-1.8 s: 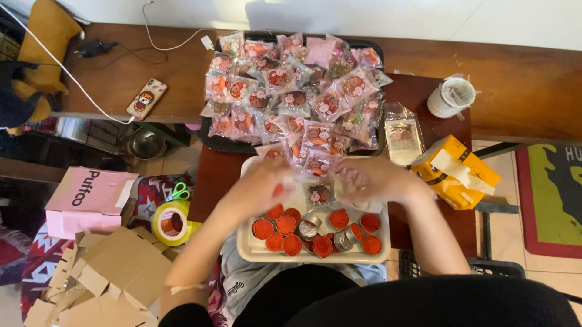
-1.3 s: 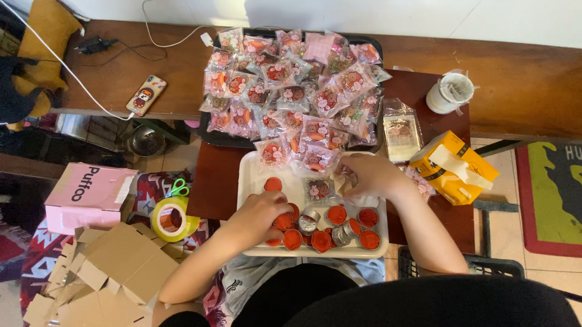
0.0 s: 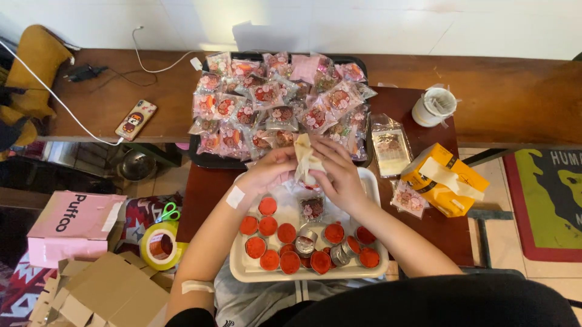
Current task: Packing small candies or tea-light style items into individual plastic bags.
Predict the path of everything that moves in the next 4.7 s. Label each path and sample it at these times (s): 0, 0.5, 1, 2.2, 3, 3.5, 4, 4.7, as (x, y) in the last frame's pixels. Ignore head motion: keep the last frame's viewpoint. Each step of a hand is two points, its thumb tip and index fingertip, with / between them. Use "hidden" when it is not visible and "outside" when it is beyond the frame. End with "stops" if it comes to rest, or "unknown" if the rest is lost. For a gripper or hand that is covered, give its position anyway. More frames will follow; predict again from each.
crumpled beige tissue: (306, 161) (301, 166) (310, 155) (333, 194) stops
red tea light in metal cup: hidden (303, 153) hidden (288, 140) (292, 143) (292, 142) (292, 141) (301, 148)
plastic bag with green checked back: hidden hidden hidden hidden hidden hidden (390, 139) (337, 124)
left hand: (301, 165)/(311, 153) (297, 164)/(309, 146) (300, 156)/(312, 144) (281, 140)/(290, 128) (286, 142)/(294, 130) (285, 142)/(294, 130) (286, 141)/(294, 128) (298, 158)/(308, 144)
right hand: (310, 173)/(310, 152) (314, 174)/(310, 169) (323, 173)/(316, 153) (337, 199)/(329, 188) (385, 128)/(382, 126) (387, 129)/(385, 126) (388, 114)/(388, 111) (354, 127)/(346, 120)

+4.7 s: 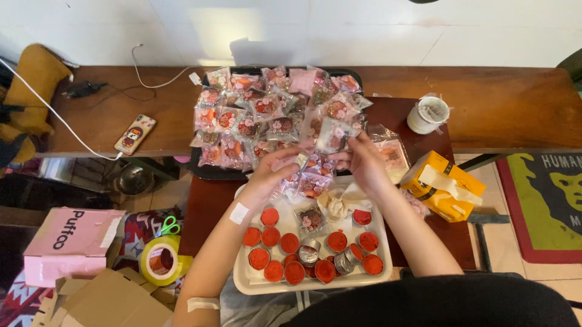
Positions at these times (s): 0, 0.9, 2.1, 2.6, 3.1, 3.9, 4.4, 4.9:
red tea light in metal cup: (301, 160) (295, 151) (327, 145) (321, 153) (322, 156) (320, 156) (310, 165) (305, 171)
plastic bag with green checked back: (335, 135) (309, 146) (298, 156) (302, 172) (306, 175) (304, 169) stops
left hand: (298, 169)/(307, 156) (292, 162)/(294, 143) (294, 159)/(293, 145) (302, 169)/(302, 156) (304, 174)/(309, 161) (301, 168)/(304, 153) (302, 165)/(302, 149) (304, 168)/(304, 155)
right hand: (351, 138)/(343, 131) (325, 168)/(336, 150) (327, 160)/(330, 137) (326, 166)/(320, 145) (331, 168)/(320, 145) (325, 171)/(326, 146) (325, 169)/(327, 155) (312, 186)/(312, 163)

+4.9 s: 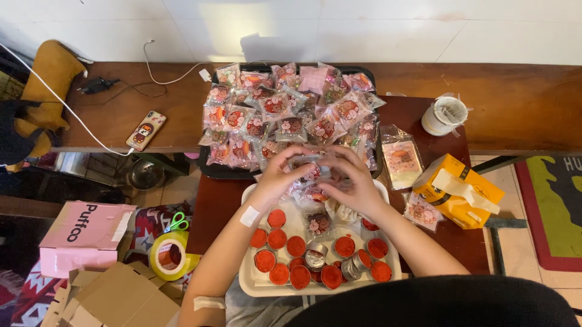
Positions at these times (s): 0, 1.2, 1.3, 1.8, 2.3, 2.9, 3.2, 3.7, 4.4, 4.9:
red tea light in metal cup: (312, 171) hidden hidden hidden hidden (307, 168) (310, 175) (320, 183) (318, 173) (317, 174)
plastic bag with green checked back: (310, 169) (312, 175) (312, 175) (314, 176) (317, 173) (308, 165) (313, 171) (321, 180) (320, 170) (318, 170)
thin clear adhesive backing strip: hidden hidden hidden hidden hidden (335, 149) (413, 114) (455, 106) hidden hidden
left hand: (311, 168)/(312, 155) (315, 171)/(316, 165) (316, 170)/(315, 165) (317, 172)/(312, 168) (312, 168)/(311, 164) (293, 151)/(291, 146) (305, 158)/(307, 153) (315, 169)/(318, 164) (310, 156)/(311, 152) (309, 158)/(309, 153)
right hand: (320, 187)/(320, 164) (326, 179)/(327, 174) (324, 179)/(325, 174) (322, 177)/(327, 170) (335, 168)/(336, 168) (358, 151)/(357, 150) (432, 113)/(433, 111) (455, 112)/(459, 112) (446, 113)/(452, 104) (418, 121)/(423, 120)

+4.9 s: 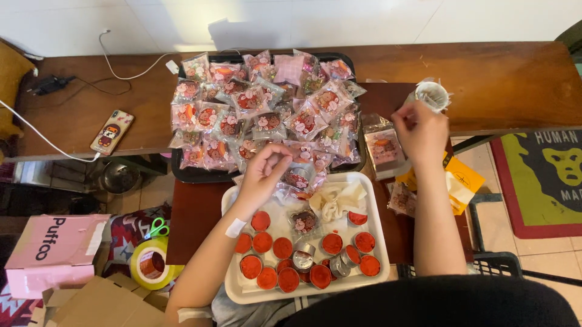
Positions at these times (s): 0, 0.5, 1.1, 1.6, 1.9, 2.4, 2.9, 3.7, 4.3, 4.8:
crumpled beige tissue: (338, 201) (338, 201) (338, 201) (338, 201) (338, 201) (338, 201) (338, 201) (338, 201) (334, 206) (353, 147)
red tea light in metal cup: (297, 177) (294, 173) (303, 171) (298, 156) (300, 160) (302, 159) (303, 157) (308, 144) hidden hidden
plastic bag with green checked back: (298, 174) (295, 169) (302, 168) (297, 156) (300, 159) (301, 158) (303, 157) (308, 144) stops
left hand: (288, 161)/(288, 156) (281, 159)/(280, 153) (291, 171)/(288, 167) (291, 169)/(285, 168) (289, 170)/(280, 170) (290, 171)/(290, 160) (294, 178)/(297, 162) (277, 160)/(273, 144) (287, 165)/(285, 154) (345, 232)/(353, 208)
right hand: (398, 116)/(404, 115) (331, 161)/(334, 152) (319, 170)/(318, 163) (320, 163)/(322, 167) (316, 167)/(322, 166) (316, 166)/(317, 158) (316, 170)/(316, 157) (319, 170)/(324, 151) (340, 211)/(329, 199) (361, 141)/(361, 133)

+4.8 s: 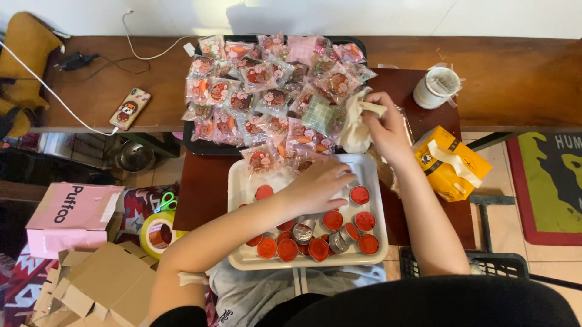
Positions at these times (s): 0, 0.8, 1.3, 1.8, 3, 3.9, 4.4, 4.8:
crumpled beige tissue: (357, 123) (322, 124) (315, 123) (311, 120) (317, 131) (347, 164) stops
red tea light in metal cup: (359, 195) (314, 129) (305, 135) (310, 140) (305, 132) (305, 132) (309, 138) (308, 138)
left hand: (344, 203)/(353, 180) (315, 144)/(312, 118) (304, 137)/(303, 131) (305, 145)/(306, 135) (302, 138)/(304, 124) (307, 146)/(306, 122) (311, 152)/(309, 128) (309, 152)/(308, 128)
right hand: (365, 114)/(365, 106) (325, 144)/(321, 123) (325, 146)/(323, 133) (309, 154)/(306, 138) (324, 141)/(325, 132) (372, 123)/(367, 111) (382, 123)/(379, 112) (384, 120)/(377, 118)

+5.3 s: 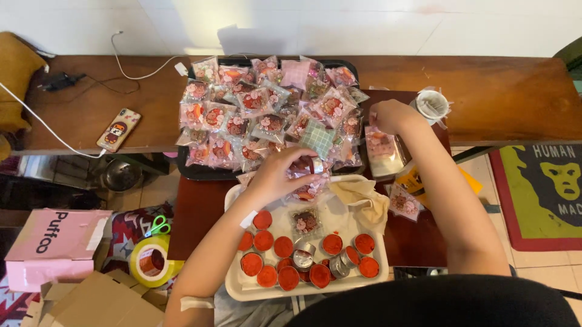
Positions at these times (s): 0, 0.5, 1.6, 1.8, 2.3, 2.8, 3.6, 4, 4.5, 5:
red tea light in metal cup: (316, 165) (311, 157) (300, 149) (300, 153) (332, 138) (327, 135) (317, 145) (304, 161) (296, 167) hidden
pink printed plastic bag: (380, 142) (385, 101) (322, 158) (318, 157) (290, 150) (278, 147) (294, 160) (294, 162) (290, 163) (296, 166)
left hand: (317, 179)/(315, 156) (315, 172)/(312, 148) (303, 164)/(293, 133) (307, 167)/(295, 134) (282, 143)/(284, 136) (279, 140)/(283, 139) (295, 157)/(298, 153) stops
right hand: (379, 126)/(374, 124) (389, 93)/(395, 84) (311, 162)/(322, 145) (308, 164)/(307, 147) (326, 150)/(342, 129) (327, 149)/(336, 127) (321, 160)/(325, 136) (320, 161)/(311, 139) (317, 182)/(304, 156) (314, 167)/(314, 158)

